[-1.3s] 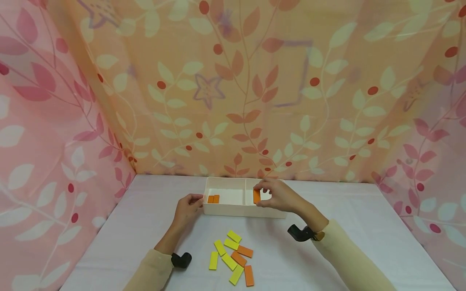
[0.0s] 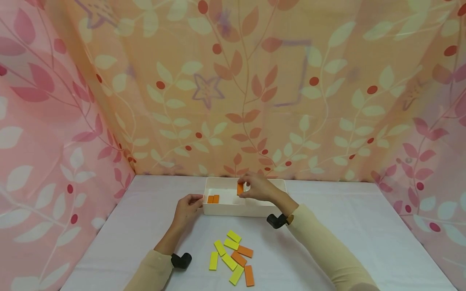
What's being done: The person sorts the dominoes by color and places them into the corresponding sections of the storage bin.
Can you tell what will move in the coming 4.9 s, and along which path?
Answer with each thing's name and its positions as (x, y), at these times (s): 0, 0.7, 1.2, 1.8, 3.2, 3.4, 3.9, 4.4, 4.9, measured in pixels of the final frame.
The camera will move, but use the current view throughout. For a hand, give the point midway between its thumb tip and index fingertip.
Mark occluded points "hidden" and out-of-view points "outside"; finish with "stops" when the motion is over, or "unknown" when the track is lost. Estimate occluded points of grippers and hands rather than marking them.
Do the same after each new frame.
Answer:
orange domino: (240, 189) (231, 187) (227, 191) (222, 195) stops
right hand: (237, 192) (228, 190) (223, 194) (219, 198) (216, 196) (217, 196) (228, 204) (235, 219) (241, 231)

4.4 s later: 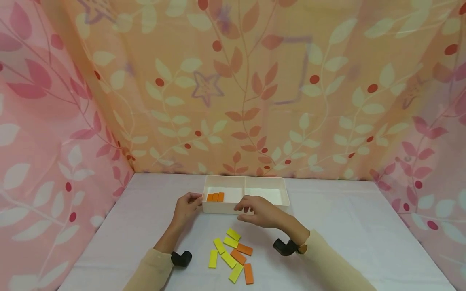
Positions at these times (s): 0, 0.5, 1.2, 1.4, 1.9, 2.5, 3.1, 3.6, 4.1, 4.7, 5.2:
right hand: (235, 217) (241, 229) (241, 243) (240, 248) (240, 254) (239, 257) (242, 259) (243, 258) (244, 259) (245, 256) (247, 252)

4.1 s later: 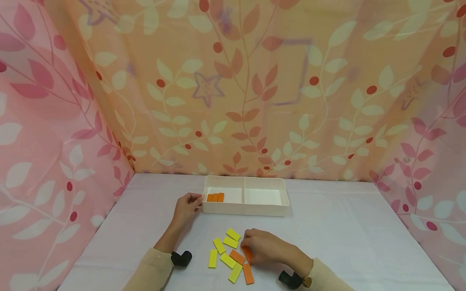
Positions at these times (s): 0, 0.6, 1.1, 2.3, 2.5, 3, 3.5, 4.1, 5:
orange domino: (248, 254) (249, 251) (250, 247) (250, 244) (250, 243) (252, 240) (252, 234) (252, 233) (254, 227)
right hand: (244, 259) (245, 256) (247, 252) (246, 249) (247, 248) (248, 245) (249, 238) (248, 235) (251, 231)

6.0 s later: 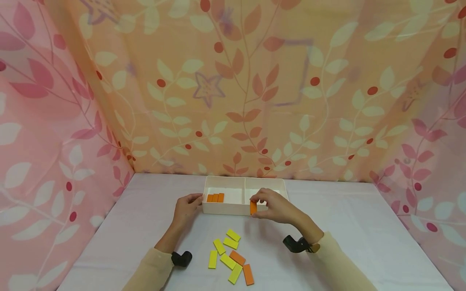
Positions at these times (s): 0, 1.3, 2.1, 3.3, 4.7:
orange domino: (253, 209) (246, 190) (240, 187) (228, 192) (227, 198)
right hand: (250, 211) (243, 193) (237, 190) (223, 195) (223, 200)

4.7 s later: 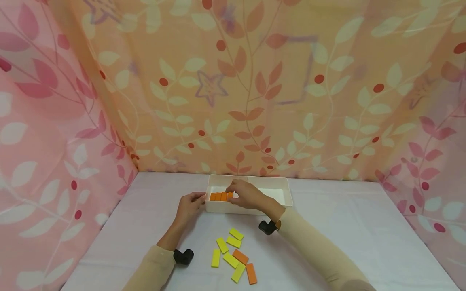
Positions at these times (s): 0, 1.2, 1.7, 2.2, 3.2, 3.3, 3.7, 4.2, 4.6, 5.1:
orange domino: (241, 256) (241, 256) (240, 257) (242, 258) (243, 259) (243, 259) (243, 259) (243, 259) (241, 256) (242, 244)
right hand: (226, 199) (234, 255) (235, 262) (237, 263) (238, 264) (238, 264) (239, 263) (239, 263) (237, 261) (238, 249)

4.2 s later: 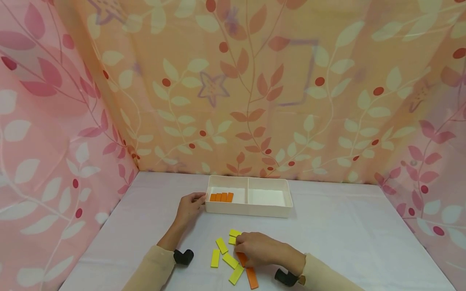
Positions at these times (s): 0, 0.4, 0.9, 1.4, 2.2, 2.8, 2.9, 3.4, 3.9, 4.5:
orange domino: (242, 259) (241, 257) (242, 244) (246, 231) (248, 208) (248, 198) (248, 196) (243, 192) (238, 188) (233, 190)
right hand: (239, 264) (237, 261) (238, 249) (242, 234) (245, 210) (245, 201) (244, 200) (239, 196) (234, 194) (230, 195)

